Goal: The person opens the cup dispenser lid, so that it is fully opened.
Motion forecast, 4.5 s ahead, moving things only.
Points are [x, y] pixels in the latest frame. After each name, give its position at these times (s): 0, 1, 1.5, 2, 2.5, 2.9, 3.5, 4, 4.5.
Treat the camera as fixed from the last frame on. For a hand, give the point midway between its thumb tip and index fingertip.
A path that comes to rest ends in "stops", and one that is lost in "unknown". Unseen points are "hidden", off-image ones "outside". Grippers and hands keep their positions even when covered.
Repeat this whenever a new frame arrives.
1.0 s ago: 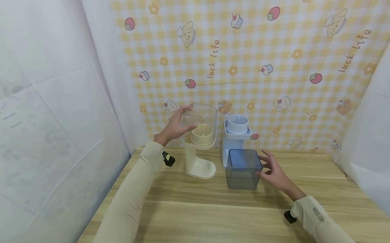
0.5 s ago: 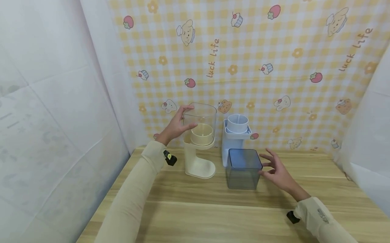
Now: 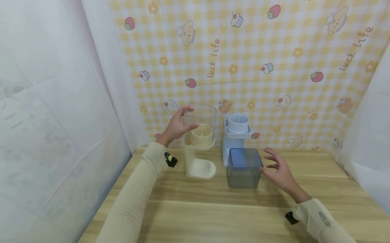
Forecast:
cream cup dispenser stand: [199, 153] [198, 156] [199, 160] [201, 164] [204, 171] [206, 178] [212, 194] [214, 199] [213, 200]
clear plastic dispenser lid: [200, 123] [199, 125] [200, 128] [202, 132] [206, 138] [207, 144] [215, 157] [217, 161] [218, 161]
left hand: [193, 116] [193, 119] [194, 123] [196, 127] [200, 134] [201, 141] [209, 157] [211, 163] [209, 162]
right hand: [261, 159] [249, 162] [249, 166] [250, 168] [252, 170] [252, 171] [253, 173] [252, 175] [248, 174]

